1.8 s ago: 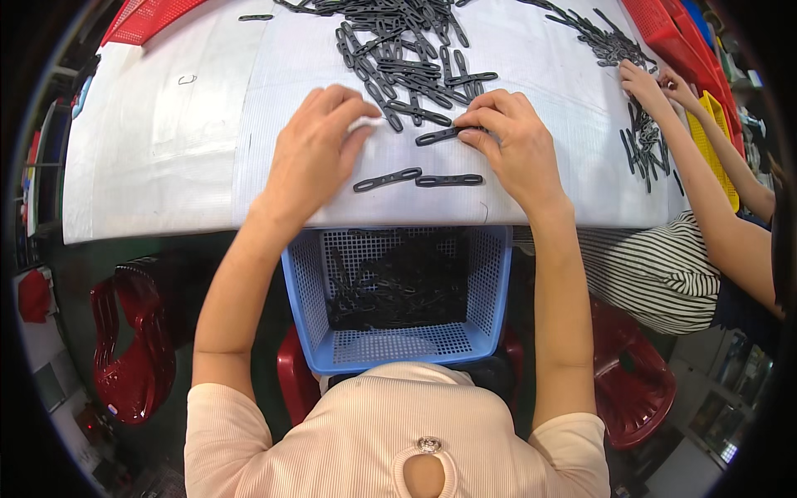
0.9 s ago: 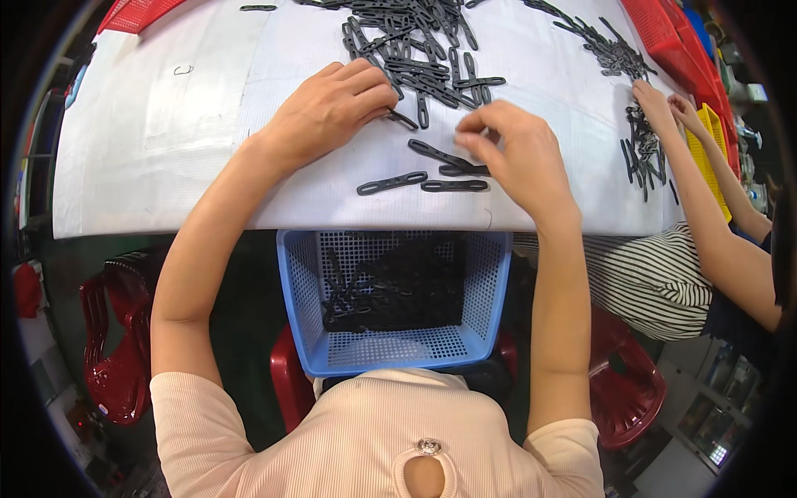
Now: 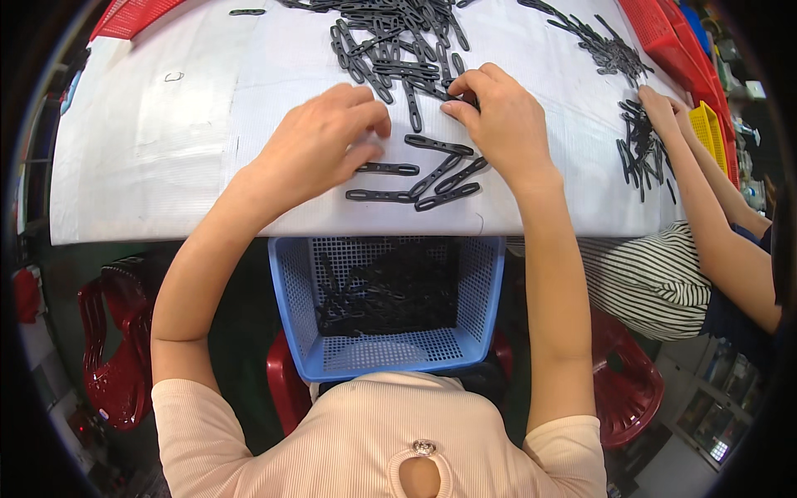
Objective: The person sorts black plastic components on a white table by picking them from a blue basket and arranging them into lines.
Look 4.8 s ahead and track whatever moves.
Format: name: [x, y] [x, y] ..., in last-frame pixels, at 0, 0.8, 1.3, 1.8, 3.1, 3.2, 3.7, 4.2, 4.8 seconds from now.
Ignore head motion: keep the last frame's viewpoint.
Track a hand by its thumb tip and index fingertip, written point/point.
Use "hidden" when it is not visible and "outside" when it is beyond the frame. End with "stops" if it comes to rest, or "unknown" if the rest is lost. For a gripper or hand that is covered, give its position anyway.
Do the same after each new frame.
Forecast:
black plastic clip piece: [413, 107] [391, 126] hidden hidden hidden hidden hidden hidden hidden
black plastic clip piece: [467, 81] [467, 81] [467, 81] [469, 84] [472, 183] stops
black plastic clip piece: hidden hidden hidden hidden [415, 115] [400, 153] [365, 151] stops
left hand: [375, 147]/[377, 135] [381, 121]/[382, 114] [382, 204]/[397, 193] [396, 77]/[402, 67] [398, 116]/[405, 112] [389, 152]/[391, 146] [365, 52]/[361, 39] [363, 77]/[367, 71] [336, 64]/[343, 51]
right hand: [449, 104]/[457, 95] [503, 128]/[506, 126] [443, 202]/[430, 196] [477, 91]/[479, 77] [447, 68]/[459, 61] [452, 79]/[461, 72] [430, 81]/[440, 72] [435, 54]/[440, 46] [397, 106]/[406, 91]

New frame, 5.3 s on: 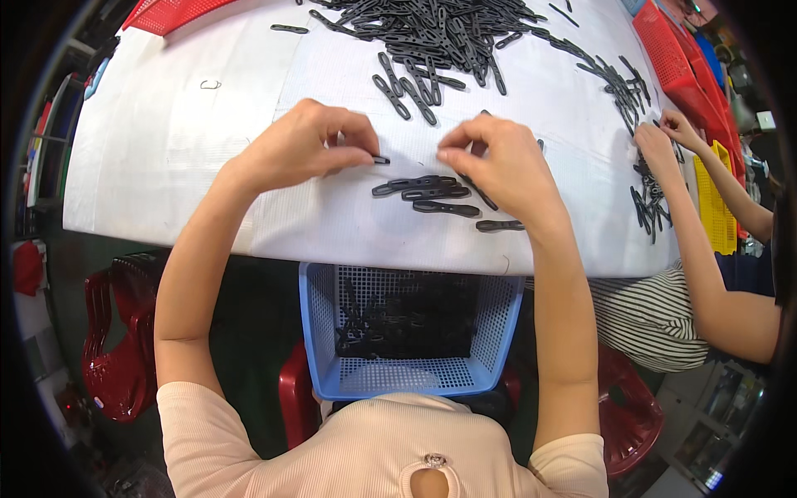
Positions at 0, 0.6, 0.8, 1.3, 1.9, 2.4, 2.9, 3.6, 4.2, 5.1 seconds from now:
black plastic clip piece: hidden hidden hidden [433, 75] [436, 77] [456, 119] hidden hidden hidden hidden
left hand: [365, 161]/[367, 154] [384, 105]/[390, 96] [392, 108]/[396, 96] [384, 105]/[392, 97] [392, 83]/[396, 75] [393, 108]/[402, 97] [399, 226]/[432, 196] outside [452, 79]/[456, 59] [396, 176]/[410, 164]
right hand: [447, 157]/[449, 154] [441, 113]/[445, 104] [416, 82]/[421, 73] [443, 96]/[452, 81] [453, 89]/[452, 76] [509, 111]/[508, 104] [446, 213]/[448, 201] [475, 118]/[507, 81] [446, 120]/[477, 71] [468, 182]/[471, 166]

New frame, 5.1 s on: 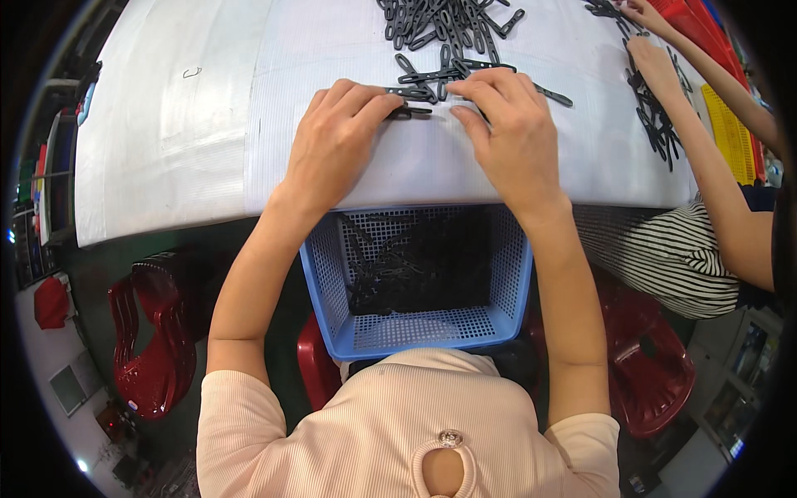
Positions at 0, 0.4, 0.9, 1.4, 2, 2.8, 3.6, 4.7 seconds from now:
black plastic clip piece: [403, 112] [400, 156] [400, 156] hidden hidden hidden hidden hidden
black plastic clip piece: hidden hidden hidden hidden [477, 117] [469, 170] stops
black plastic clip piece: hidden hidden hidden hidden [426, 89] [406, 151] stops
left hand: [381, 115]/[393, 102] [371, 138]/[376, 126] [356, 129]/[356, 119] [374, 154]/[393, 138] [420, 74]/[427, 63] [386, 129]/[391, 116] [406, 98]/[408, 90] [434, 66]/[428, 56]
right hand: [456, 112]/[455, 94] [418, 98]/[418, 89] [389, 98]/[394, 92] [431, 148]/[429, 140] [489, 133]/[493, 122] [480, 120]/[485, 118] [491, 99]/[493, 90] [528, 97]/[528, 83]

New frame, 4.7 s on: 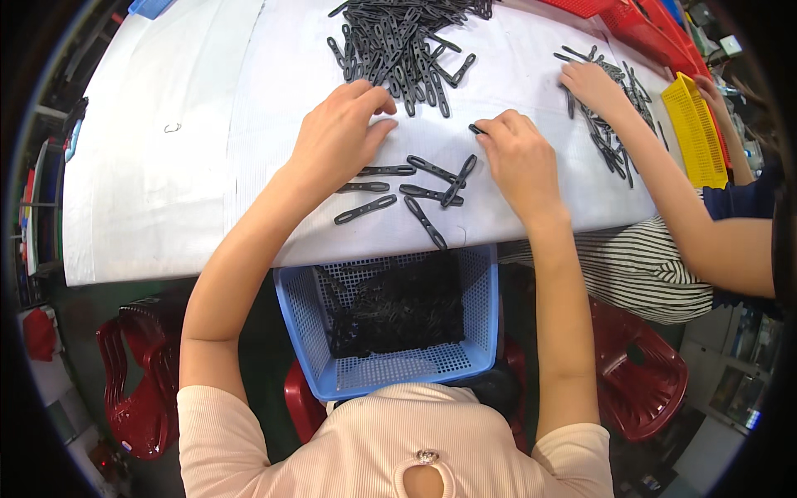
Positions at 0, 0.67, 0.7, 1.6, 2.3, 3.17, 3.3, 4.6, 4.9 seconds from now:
black plastic clip piece: [462, 68] [462, 68] [462, 68] [468, 65] [484, 115] [491, 117] [489, 117] hidden hidden
left hand: [389, 122]/[383, 113] [375, 106]/[373, 91] [367, 106]/[365, 92] [411, 82]/[399, 71] [399, 91]/[394, 74] [378, 82]/[390, 66] [373, 111]/[387, 102] [324, 325]/[300, 285] [321, 332]/[305, 290]
right hand: [481, 141]/[481, 127] [465, 112]/[468, 104] [471, 114]/[474, 105] [464, 80]/[468, 75] [483, 122]/[481, 109] [482, 120]/[479, 110] [482, 121]/[479, 109] [500, 304]/[511, 303] [487, 310]/[504, 289]

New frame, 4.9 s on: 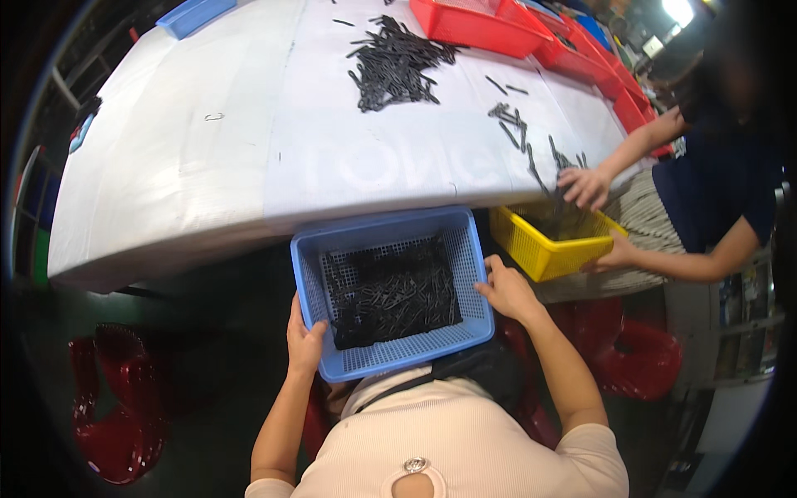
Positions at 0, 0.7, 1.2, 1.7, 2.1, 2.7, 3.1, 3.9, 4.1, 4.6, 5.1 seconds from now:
black plastic clip piece: hidden hidden hidden hidden hidden [307, 143] [328, 164] [327, 167] [327, 167] [327, 167] hidden
black plastic clip piece: hidden hidden hidden hidden hidden hidden hidden [384, 142] [387, 161] [387, 161] hidden
black plastic clip piece: hidden hidden hidden hidden hidden hidden hidden [350, 133] [352, 131] [330, 148] hidden
left hand: [322, 325]/[307, 284] [340, 140]/[334, 108] [371, 130]/[378, 106] [330, 160]/[331, 142] [318, 152]/[318, 145] [304, 153]/[302, 147] [320, 164]/[320, 158] [332, 150]/[329, 145] [344, 134]/[341, 126] [313, 137]/[315, 128] [363, 217]/[385, 203]
right hand: [476, 286]/[487, 267] [453, 118]/[459, 104] [390, 125]/[389, 105] [389, 146]/[384, 130] [354, 153]/[355, 142] [401, 142]/[398, 134] [384, 135]/[379, 128] [394, 147]/[395, 142] [395, 133]/[395, 131] [376, 137]/[376, 141] [404, 228]/[399, 221]

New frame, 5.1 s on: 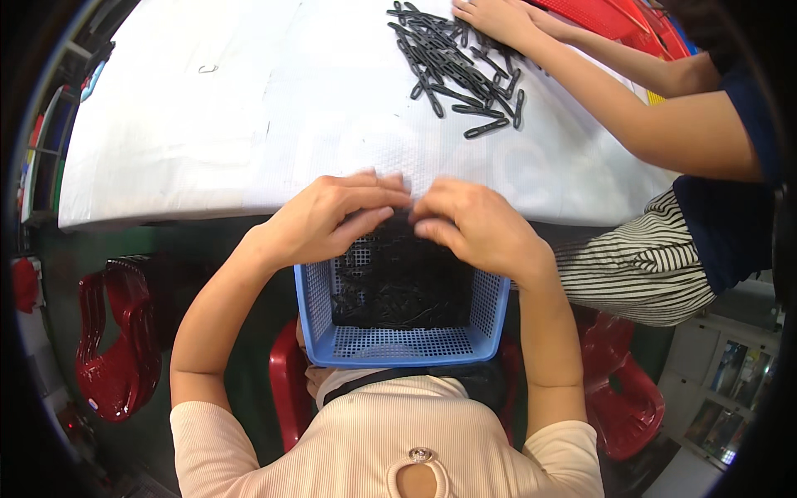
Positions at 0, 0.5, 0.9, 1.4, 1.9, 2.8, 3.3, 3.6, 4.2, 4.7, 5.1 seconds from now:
black plastic clip piece: hidden [475, 134] [464, 170] [464, 170] [464, 170] [464, 170] [464, 170] hidden hidden hidden hidden
black plastic clip piece: hidden [444, 101] [449, 131] [442, 132] [442, 132] [442, 132] [442, 132] hidden hidden hidden hidden
black plastic clip piece: hidden hidden [447, 109] [444, 104] [416, 147] [416, 147] [416, 147] hidden hidden hidden hidden
black plastic clip piece: hidden hidden hidden hidden hidden hidden hidden [510, 110] [501, 96] [478, 158] [478, 158]
black plastic clip piece: hidden hidden hidden hidden hidden hidden [452, 91] [452, 91] [454, 95] [428, 100] [423, 176]
left hand: [377, 213]/[407, 199] [426, 112]/[434, 104] [424, 152]/[421, 147] [434, 106]/[436, 98] [418, 89]/[420, 84] [417, 97]/[409, 91] [383, 113]/[392, 113] [391, 157]/[404, 158] [447, 96]/[449, 91] [414, 106]/[419, 96] [403, 178]/[405, 178]
right hand: [424, 231]/[422, 220] [481, 136]/[484, 132] [479, 123]/[483, 117] [478, 130]/[485, 125] [472, 143]/[474, 136] [454, 106]/[460, 100] [466, 134]/[465, 128] [452, 178]/[449, 170] [493, 107]/[496, 102] [461, 106]/[461, 103] [435, 85]/[432, 85]

